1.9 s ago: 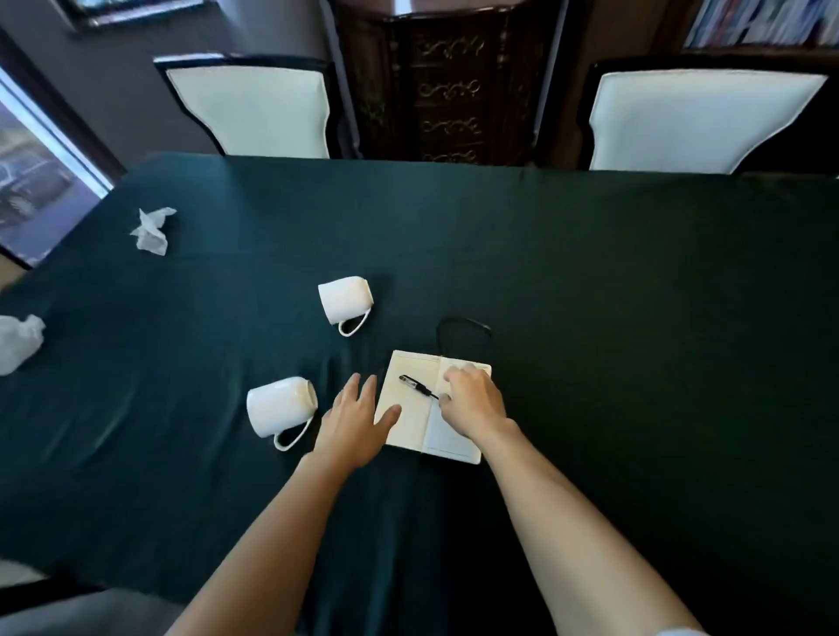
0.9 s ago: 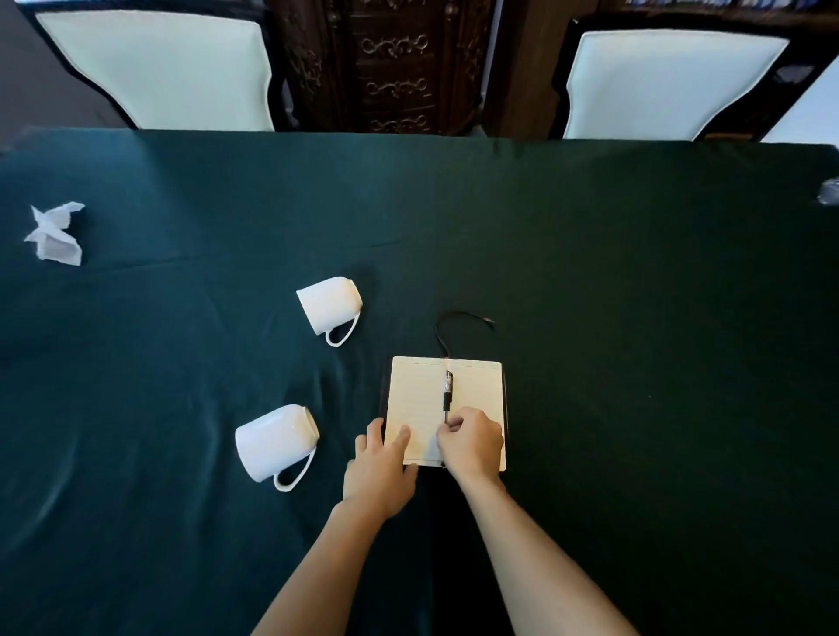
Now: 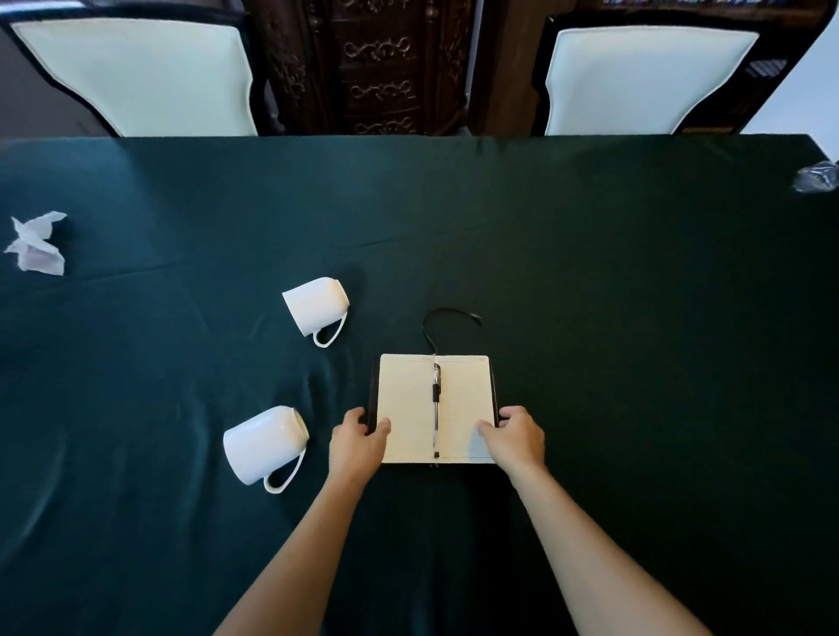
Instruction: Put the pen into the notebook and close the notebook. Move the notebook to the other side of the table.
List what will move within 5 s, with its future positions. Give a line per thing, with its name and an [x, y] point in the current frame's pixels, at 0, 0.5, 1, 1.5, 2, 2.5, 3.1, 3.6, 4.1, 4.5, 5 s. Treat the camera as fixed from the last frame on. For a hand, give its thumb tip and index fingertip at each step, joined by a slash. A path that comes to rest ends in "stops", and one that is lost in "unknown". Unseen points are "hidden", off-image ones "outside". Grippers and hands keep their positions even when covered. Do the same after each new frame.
dark brown notebook: [435, 409] [459, 416] [482, 398] [487, 430] [485, 533] outside hidden hidden hidden hidden hidden
left hand: [385, 419]/[361, 408] [422, 423]/[416, 411] [509, 433]/[488, 419] [468, 457]/[455, 427] [442, 534]/[448, 492] outside unknown
right hand: [480, 423]/[504, 412] [489, 431]/[499, 422] [502, 410]/[493, 429] [496, 443]/[491, 437] [509, 551]/[507, 521] outside unknown

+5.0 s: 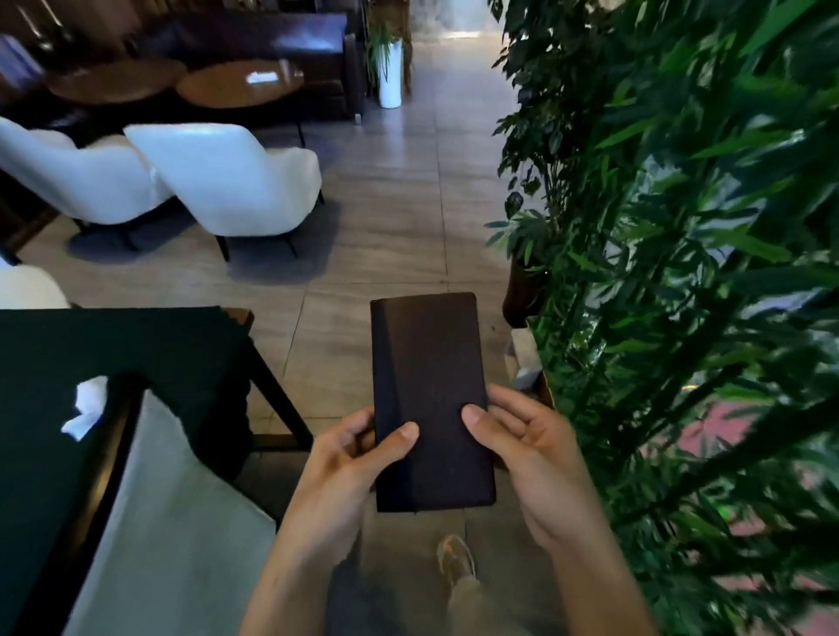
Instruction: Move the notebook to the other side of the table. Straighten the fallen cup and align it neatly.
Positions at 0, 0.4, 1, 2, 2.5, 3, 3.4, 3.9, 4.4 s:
dark brown notebook: [431, 401] [440, 282] [319, 221] [110, 245] [139, 315] [158, 328] [153, 326] [171, 320] hidden
left hand: [415, 431]/[421, 407] [429, 294]/[433, 287] [309, 229]/[314, 236] [122, 268]/[130, 271] [156, 324]/[152, 331] [171, 342]/[147, 360] [171, 342]/[146, 345] [90, 378]/[79, 394] [27, 580]/outside
right hand: [469, 412]/[465, 383] [471, 282]/[464, 267] [344, 217]/[334, 206] [127, 239]/[118, 233] [147, 309]/[150, 314] [170, 328]/[150, 319] [161, 329]/[147, 327] [115, 333]/[111, 324] outside

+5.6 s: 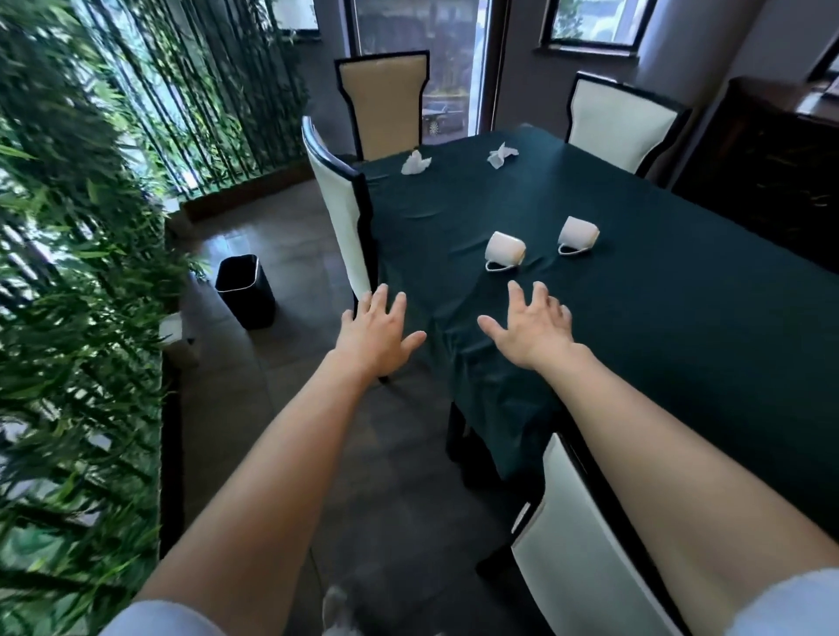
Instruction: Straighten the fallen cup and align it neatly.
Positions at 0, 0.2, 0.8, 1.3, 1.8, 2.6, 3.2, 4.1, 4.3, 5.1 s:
white mug: [505, 250] [505, 250] [505, 250] [505, 250] [505, 250] [505, 245] [476, 234] [464, 247] stops
left hand: [421, 332]/[397, 291] [412, 307]/[392, 273] [409, 249]/[403, 228] [452, 233]/[446, 218] [498, 235]/[488, 227] [508, 236]/[500, 247] [464, 231]/[472, 232] [463, 235]/[462, 243] [489, 224]/[488, 233] [579, 216]/[578, 226]
right hand: [483, 315]/[520, 282] [465, 299]/[498, 267] [455, 249]/[488, 232] [489, 239]/[518, 228] [507, 238]/[535, 225] [495, 240]/[518, 230] [464, 237]/[490, 229] [465, 262]/[487, 248] [494, 253]/[514, 240] [565, 235]/[590, 214]

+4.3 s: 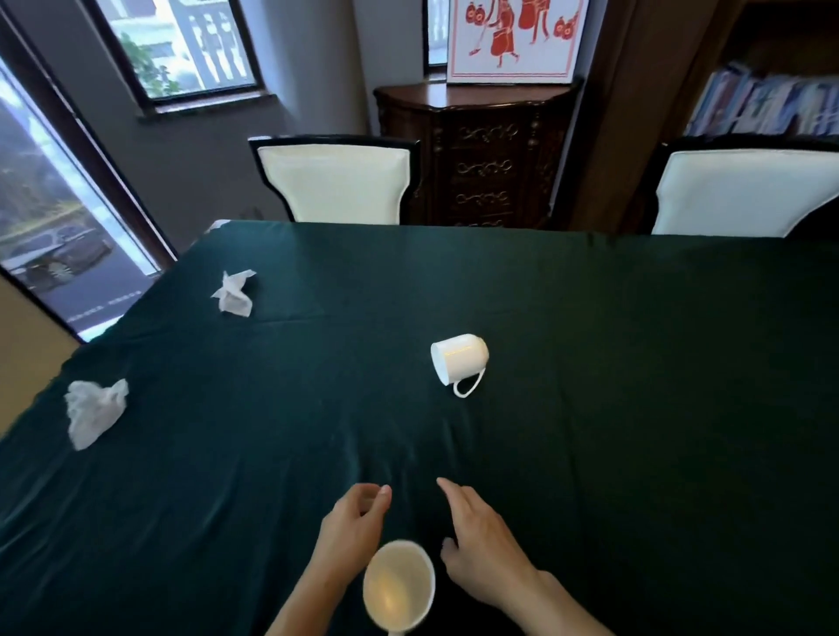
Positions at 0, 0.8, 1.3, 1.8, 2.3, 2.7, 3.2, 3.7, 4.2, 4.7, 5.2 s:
white mug: [399, 585] [399, 585] [399, 585] [399, 585] [399, 585] [399, 585] [399, 585] [403, 580] [403, 609] outside hidden
white mug: [460, 359] [459, 345] [461, 358] [478, 439] [483, 591] [499, 600] [497, 594] [494, 595] [495, 616] outside hidden
left hand: [386, 483]/[386, 487] [441, 335]/[438, 341] [458, 324]/[445, 331] [454, 423]/[443, 407] [476, 611]/[459, 568] outside/[484, 595] outside outside outside outside unknown
right hand: [447, 535]/[442, 469] [448, 370]/[447, 322] [455, 373]/[462, 337] [468, 478]/[483, 408] outside/[490, 549] outside/[514, 548] outside/[548, 607] outside outside outside unknown

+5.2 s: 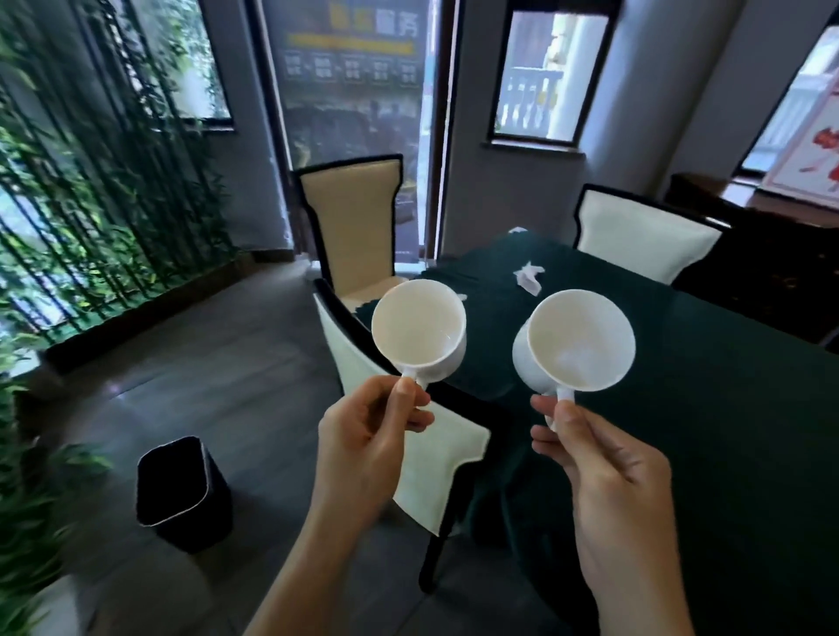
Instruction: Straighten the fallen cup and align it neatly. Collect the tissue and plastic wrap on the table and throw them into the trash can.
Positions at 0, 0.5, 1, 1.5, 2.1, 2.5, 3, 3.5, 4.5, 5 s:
white mug: [419, 330] [263, 245] [297, 202] [353, 180] [388, 237] [392, 292] [387, 308] stops
white mug: [574, 344] [340, 237] [367, 185] [426, 174] [417, 240] [419, 291] [413, 315] stops
crumpled white tissue: [442, 302] [442, 302] [442, 302] [442, 302] [442, 302] [442, 302] [442, 302] [442, 302] [447, 304] [474, 298]
left hand: [398, 380]/[420, 400] [221, 273]/[251, 297] [269, 217]/[282, 228] [328, 182]/[339, 197] [368, 230]/[367, 238] [381, 283]/[375, 288] [371, 303]/[365, 309] [374, 279]/[370, 285] [455, 294]/[451, 299] [476, 286]/[475, 291]
right hand: [561, 409]/[538, 404] [298, 272]/[324, 280] [332, 200]/[347, 219] [404, 198]/[396, 199] [414, 251]/[400, 254] [414, 300]/[405, 305] [398, 327]/[390, 335] [436, 329]/[430, 330] [463, 282]/[458, 282] [520, 286]/[523, 287]

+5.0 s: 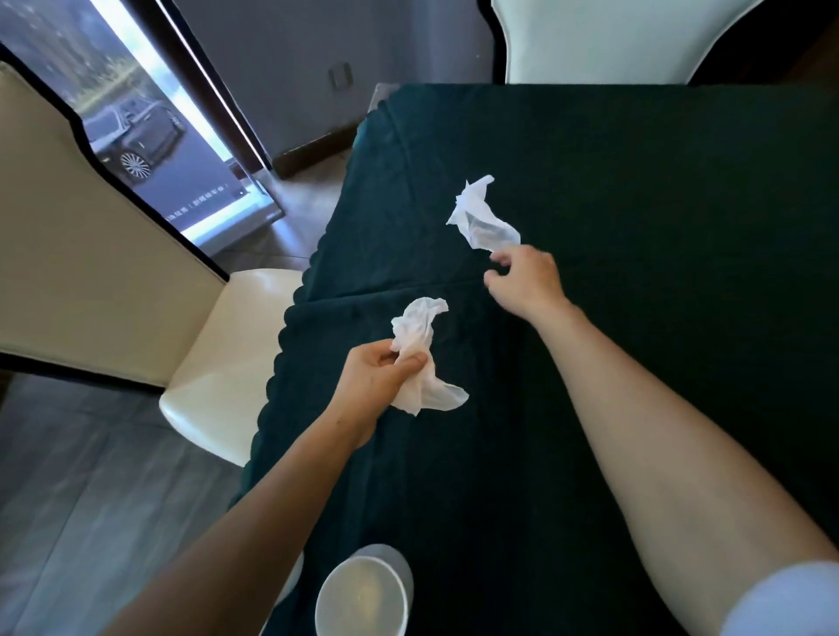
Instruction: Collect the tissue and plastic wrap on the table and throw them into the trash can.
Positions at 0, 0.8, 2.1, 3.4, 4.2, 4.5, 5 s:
crumpled white tissue: [421, 358] [372, 371] hidden hidden hidden hidden hidden
twisted white tissue: [480, 219] [480, 219] outside hidden hidden hidden hidden
left hand: [420, 358]/[423, 365] [370, 387]/[377, 381] unknown

